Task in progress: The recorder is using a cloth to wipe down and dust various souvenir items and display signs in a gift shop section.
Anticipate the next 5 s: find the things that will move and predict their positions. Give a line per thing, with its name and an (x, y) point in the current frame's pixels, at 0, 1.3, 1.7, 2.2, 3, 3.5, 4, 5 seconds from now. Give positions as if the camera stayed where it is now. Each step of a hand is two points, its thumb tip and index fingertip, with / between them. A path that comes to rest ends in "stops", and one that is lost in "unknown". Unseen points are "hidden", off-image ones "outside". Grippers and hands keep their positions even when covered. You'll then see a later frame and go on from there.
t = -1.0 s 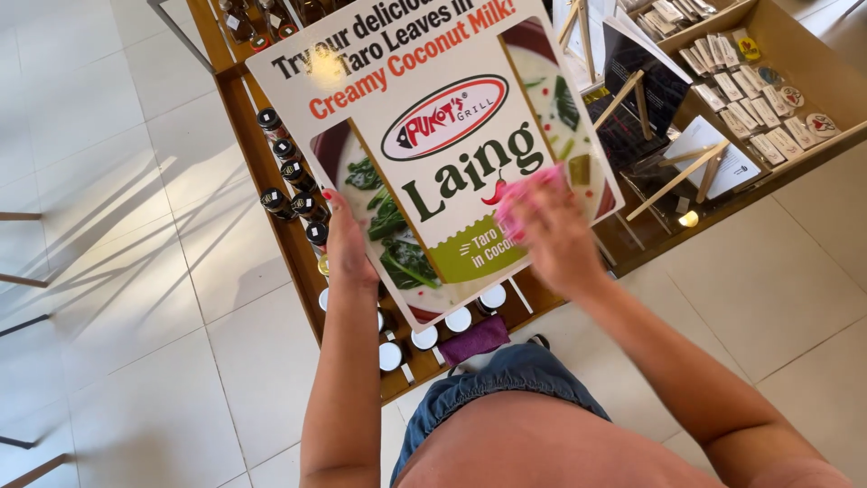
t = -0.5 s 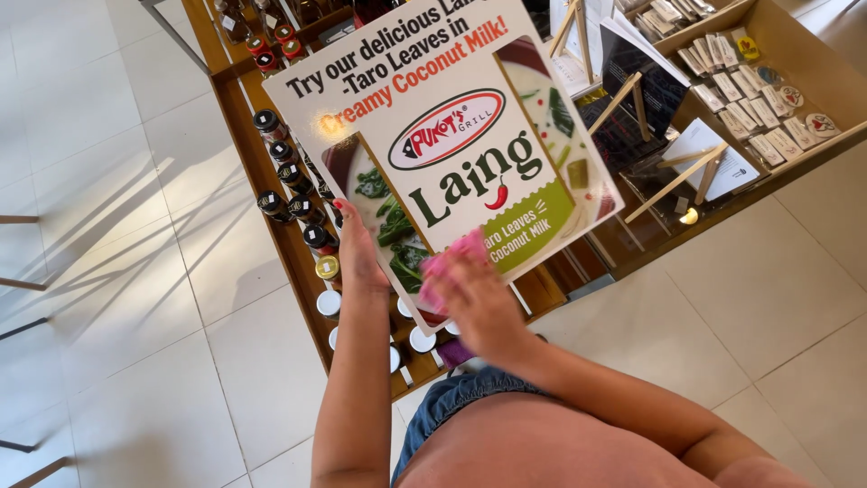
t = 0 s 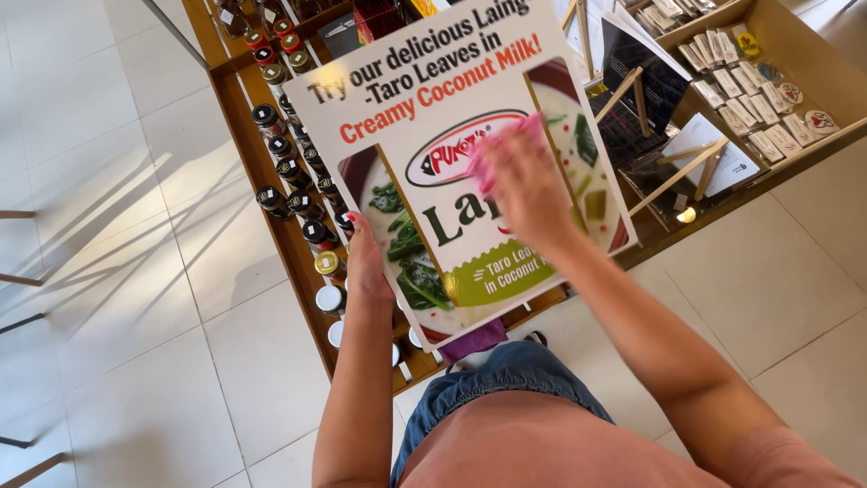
Laing advertising sign: (463, 169) (508, 210) (537, 195) (538, 212) (513, 210) (508, 213) (505, 214) (515, 220)
pink wiping cloth: (501, 152) (596, 107) (635, 158) (596, 200) (554, 208) (549, 219) (541, 229) (552, 226)
left hand: (350, 215)/(383, 203) (389, 215)/(380, 241) (424, 189)/(425, 174) (446, 230)/(452, 221) (444, 270)/(448, 263) (510, 215)/(486, 192) (518, 216)/(490, 191) (520, 220)/(507, 202)
right hand: (491, 176)/(483, 139) (590, 142)/(570, 106) (624, 177)/(625, 141) (600, 204)/(598, 185) (561, 214)/(557, 197) (556, 233)/(555, 205) (550, 246)/(550, 215) (557, 238)/(558, 213)

